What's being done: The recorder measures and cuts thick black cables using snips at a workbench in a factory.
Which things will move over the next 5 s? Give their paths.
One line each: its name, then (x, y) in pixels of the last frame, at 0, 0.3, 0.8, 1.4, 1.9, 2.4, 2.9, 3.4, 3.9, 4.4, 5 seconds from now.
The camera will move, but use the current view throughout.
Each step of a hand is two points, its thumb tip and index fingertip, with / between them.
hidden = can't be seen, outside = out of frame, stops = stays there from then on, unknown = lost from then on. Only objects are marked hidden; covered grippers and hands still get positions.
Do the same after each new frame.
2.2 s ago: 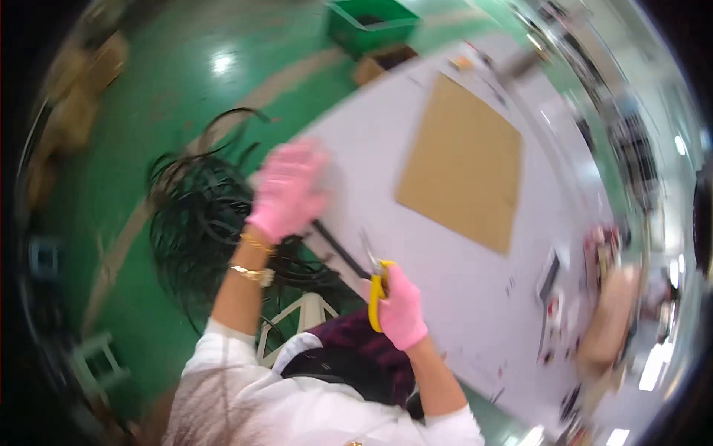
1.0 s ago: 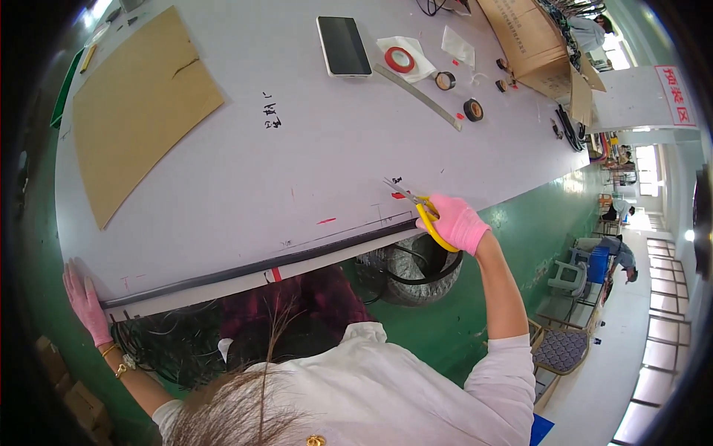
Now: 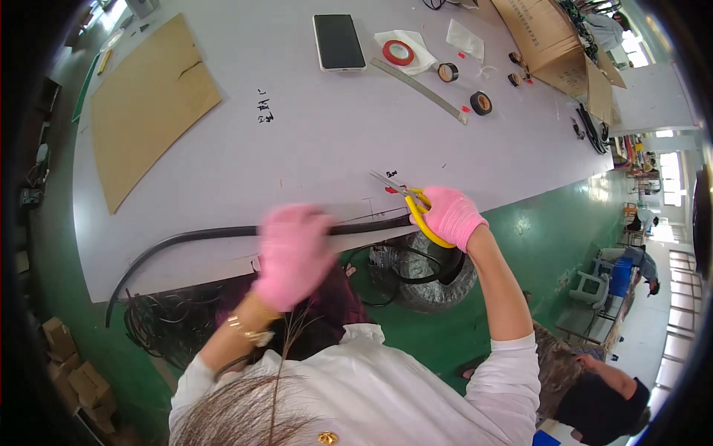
yellow-handled snips: (414, 202) (406, 203) (411, 211) (372, 316) (350, 312) (350, 313) (356, 330) (402, 347) (282, 313) (245, 317) (179, 249)
thick black cable: (239, 232) (243, 232) (238, 233) (210, 270) (207, 297) (321, 278) hidden hidden hidden hidden hidden
thick black cable: hidden hidden hidden hidden hidden (375, 270) (374, 292) (369, 301) (234, 294) (164, 318) (122, 244)
left hand: (317, 238)/(315, 217) (399, 220)/(388, 208) (394, 218)/(382, 209) (355, 258)/(355, 254) (335, 278)/(336, 271) (331, 280)/(330, 273) (340, 305)/(377, 275) (322, 321)/(362, 299) (127, 319)/(117, 285) (119, 314)/(127, 311) (89, 264)/(98, 240)
right hand: (413, 211)/(427, 205) (413, 207)/(421, 205) (413, 221)/(420, 209) (349, 325)/(351, 315) (331, 320)/(328, 311) (332, 320)/(334, 319) (334, 334)/(343, 338) (370, 338)/(376, 330) (275, 320)/(286, 305) (233, 332)/(233, 320) (174, 250)/(171, 246)

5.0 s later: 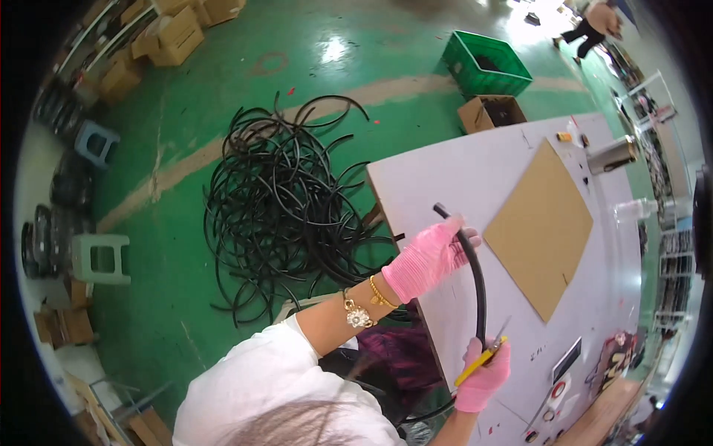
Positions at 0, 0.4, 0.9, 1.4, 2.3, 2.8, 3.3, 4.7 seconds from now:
yellow-handled snips: (483, 357) (446, 318) (450, 298) (444, 296) (441, 294) (488, 356) outside (469, 433)
thick black cable: (479, 284) (436, 279) (435, 256) (426, 257) (420, 257) (443, 294) (447, 384) (448, 378)
left hand: (449, 211)/(467, 223) (450, 239)/(457, 220) (449, 219)/(428, 216) (438, 228)/(415, 220) (428, 232)/(412, 223) (430, 213)/(438, 173) (408, 182)/(426, 154) (412, 185)/(429, 161)
right hand: (476, 344)/(481, 345) (446, 318)/(454, 311) (447, 299)/(455, 296) (442, 297)/(450, 294) (438, 297)/(448, 291) (468, 357)/(470, 354) outside (469, 438)/(467, 442)

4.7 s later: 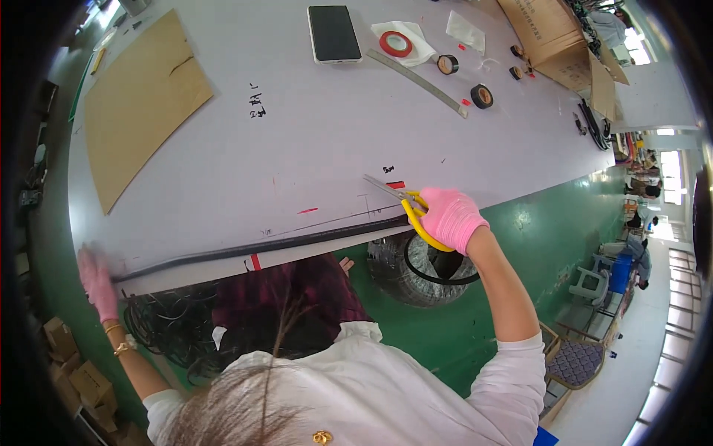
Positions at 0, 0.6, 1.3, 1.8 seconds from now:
yellow-handled snips: (411, 206) (405, 201) (399, 216) (406, 327)
thick black cable: (267, 246) (273, 240) (299, 244) (394, 248)
left hand: (102, 258)/(88, 242) (398, 221)/(385, 207) (397, 223)/(397, 204) (369, 252)/(367, 246)
right hand: (418, 210)/(430, 211) (414, 209)/(424, 207) (406, 226)/(411, 213) (389, 324)/(387, 321)

